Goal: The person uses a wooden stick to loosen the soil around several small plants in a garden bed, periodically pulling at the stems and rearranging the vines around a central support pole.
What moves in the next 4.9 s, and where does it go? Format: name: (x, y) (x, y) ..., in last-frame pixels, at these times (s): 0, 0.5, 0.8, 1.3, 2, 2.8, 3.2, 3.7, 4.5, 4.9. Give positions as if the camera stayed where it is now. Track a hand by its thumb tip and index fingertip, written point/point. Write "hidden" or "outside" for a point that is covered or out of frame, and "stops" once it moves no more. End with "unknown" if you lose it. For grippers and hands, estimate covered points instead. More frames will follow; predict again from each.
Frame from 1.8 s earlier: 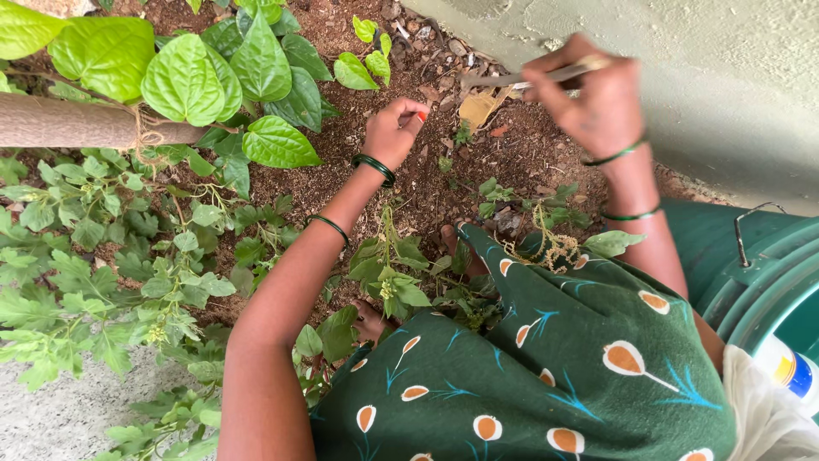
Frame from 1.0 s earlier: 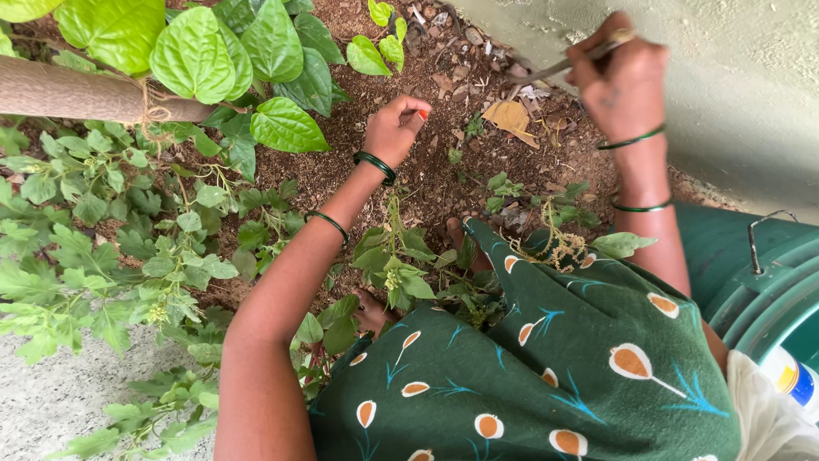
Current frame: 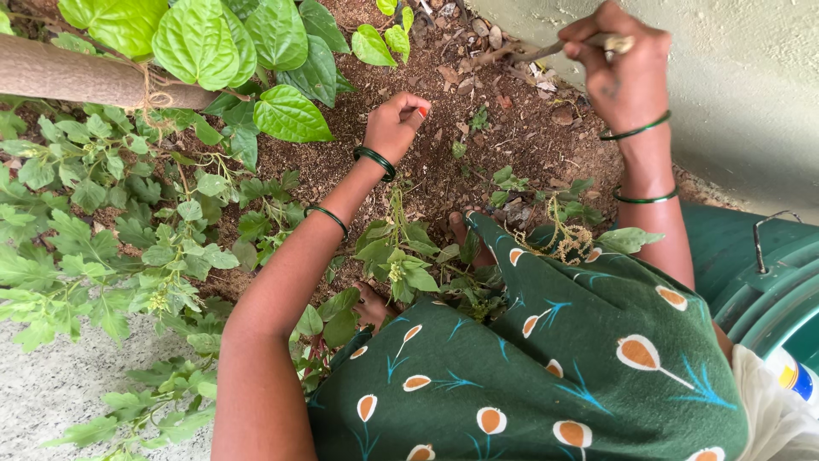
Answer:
wooden stick: (566, 46) (570, 45) (535, 58) (547, 35) (547, 62) (582, 57) (606, 56) (583, 76) (585, 52) (575, 56)
dry yellow-brown leaf: (494, 58) (494, 38) (501, 41) (518, 44) (494, 39) stops
right hand: (578, 33)/(577, 45) (578, 43)/(580, 46) (545, 47)/(545, 49) (547, 25)/(551, 31) (553, 48)/(560, 50) (604, 45)/(601, 51) (605, 45)/(593, 54) (578, 69)/(579, 70) (604, 48)/(595, 57) (587, 40)/(577, 52)

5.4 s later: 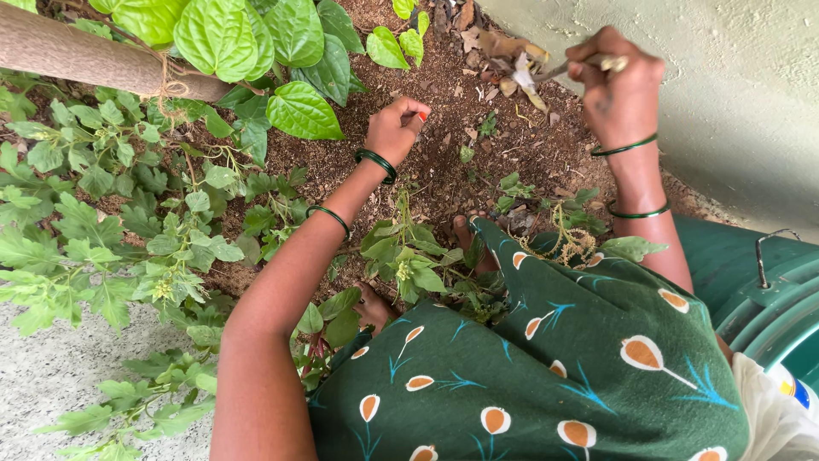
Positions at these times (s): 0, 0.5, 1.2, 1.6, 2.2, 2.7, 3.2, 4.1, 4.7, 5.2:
wooden stick: (576, 67) (567, 79) (549, 80) (544, 79) (488, 77) (595, 63) (602, 50) (544, 44) (497, 83) (513, 84)
left hand: (422, 117)/(425, 110) (422, 116)/(426, 109) (423, 114)/(427, 108) (423, 113)/(426, 106) (421, 115)/(424, 107) (417, 114)/(421, 107) (417, 115)/(422, 109) (422, 126)/(425, 120) (444, 164)/(445, 147) (427, 167)/(438, 146)
right hand: (587, 59)/(578, 62) (577, 70)/(562, 77) (562, 61)/(559, 69) (543, 75)/(548, 78) (492, 78)/(504, 80) (595, 62)/(612, 65) (609, 46)/(616, 47) (557, 46)/(564, 44) (505, 73)/(515, 73) (521, 69)/(525, 73)

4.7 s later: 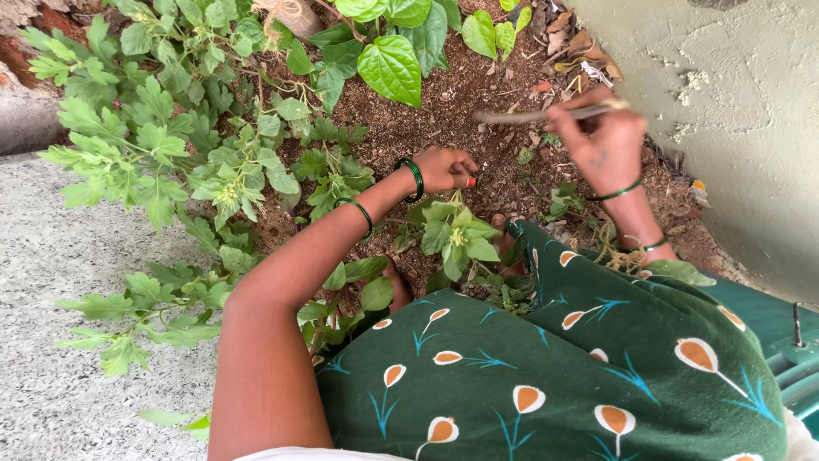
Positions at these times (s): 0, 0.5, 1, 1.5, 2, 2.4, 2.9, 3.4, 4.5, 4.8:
wooden stick: (550, 115) (563, 120) (559, 107) (482, 133) (419, 135) (383, 124) (371, 164) (326, 185) (291, 65) (289, 43)
left hand: (470, 185)/(473, 170) (453, 185)/(467, 168) (463, 178)/(468, 166) (451, 170)/(454, 159) (383, 184)/(366, 157) (356, 191)/(343, 162) (391, 182)/(372, 170) (391, 178)/(377, 164) (310, 79)/(298, 69) (306, 68)/(299, 47)
right hand: (560, 108)/(568, 110) (573, 108)/(576, 113) (564, 96)/(573, 93) (488, 154)/(487, 142) (457, 159)/(428, 152) (406, 149)/(392, 130) (384, 175)/(374, 164) (345, 204)/(332, 187) (270, 64)/(288, 63) (276, 61)/(282, 60)

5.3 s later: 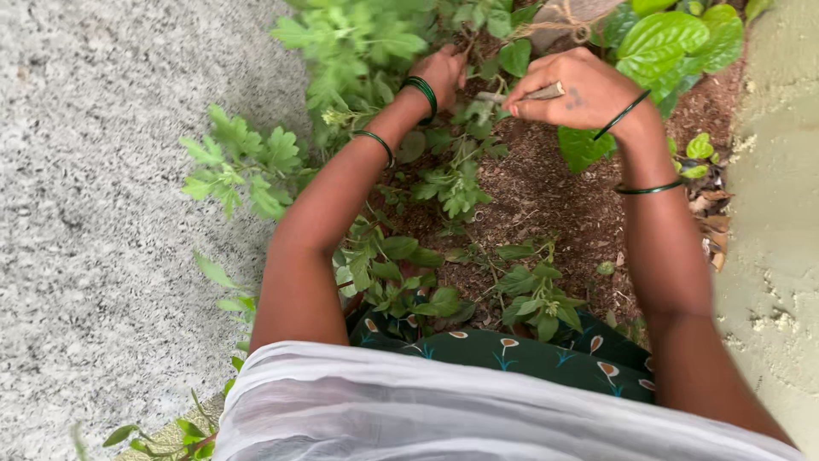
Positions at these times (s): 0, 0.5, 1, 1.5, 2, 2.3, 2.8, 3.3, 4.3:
wooden stick: (521, 96) (519, 87) (541, 83) (574, 68) (595, 89) (579, 103) (574, 110) (606, 77) (593, 77)
left hand: (447, 94)/(454, 84) (451, 79)/(472, 40) (452, 74)/(456, 60) (469, 80)/(497, 70) (442, 121)/(442, 118) (443, 135)/(438, 132) (455, 124)/(452, 119) (492, 148)/(502, 123) (503, 140)/(500, 122)
right hand: (516, 115)/(511, 103) (508, 110)/(512, 93) (530, 89)/(535, 83) (560, 59)/(567, 72) (587, 79)/(582, 80) (560, 119)/(561, 117) (571, 114)/(568, 114) (597, 77)/(601, 78) (586, 77)/(586, 71)

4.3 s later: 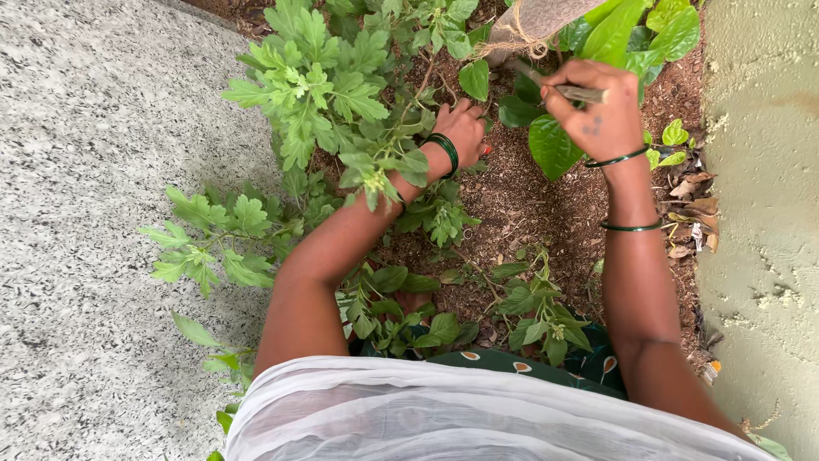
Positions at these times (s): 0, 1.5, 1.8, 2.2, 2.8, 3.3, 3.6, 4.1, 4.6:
wooden stick: (557, 87) (595, 89) (595, 85) (583, 102) (594, 90) (579, 94) (564, 95) (586, 99) (599, 86)
left hand: (481, 149)/(474, 130) (510, 147)/(520, 81) (501, 162)/(517, 132) (508, 137)/(507, 122) (512, 165)/(513, 144) (513, 164)/(513, 143) (511, 163)/(513, 141) stops
right hand: (549, 88)/(548, 82) (586, 92)/(582, 89) (588, 86)/(584, 86) (570, 100)/(569, 97) (589, 91)/(586, 88) (570, 91)/(570, 89) (560, 95)/(554, 93) (580, 96)/(578, 89) (597, 85)/(591, 84)

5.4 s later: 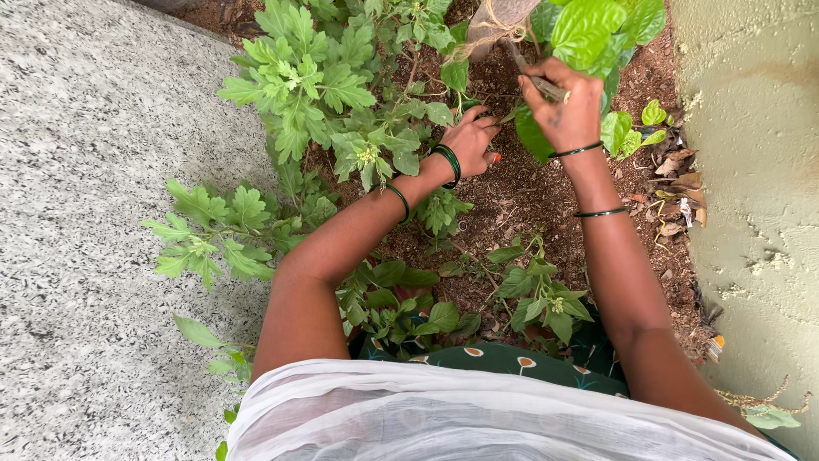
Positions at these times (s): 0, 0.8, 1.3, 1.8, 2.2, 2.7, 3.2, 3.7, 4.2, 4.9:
wooden stick: (532, 76) (528, 79) (559, 78) (542, 80) (545, 79) (525, 93) (526, 92) (548, 92) (513, 169) (494, 184)
left hand: (490, 156)/(493, 130) (490, 157)/(491, 130) (490, 155)/(491, 128) (489, 155)/(494, 124) (491, 155)/(495, 122) (492, 156)/(496, 120) (491, 154)/(496, 118) (482, 173)/(479, 162) (486, 165)/(475, 167) (435, 148)/(428, 138)
right hand: (528, 77)/(527, 72) (539, 86)/(530, 84) (564, 74)/(560, 79) (539, 86)/(543, 89) (542, 79)/(544, 87) (521, 101)/(526, 98) (527, 92)/(525, 97) (522, 94)/(537, 98) (486, 170)/(509, 155) (464, 187)/(489, 172)

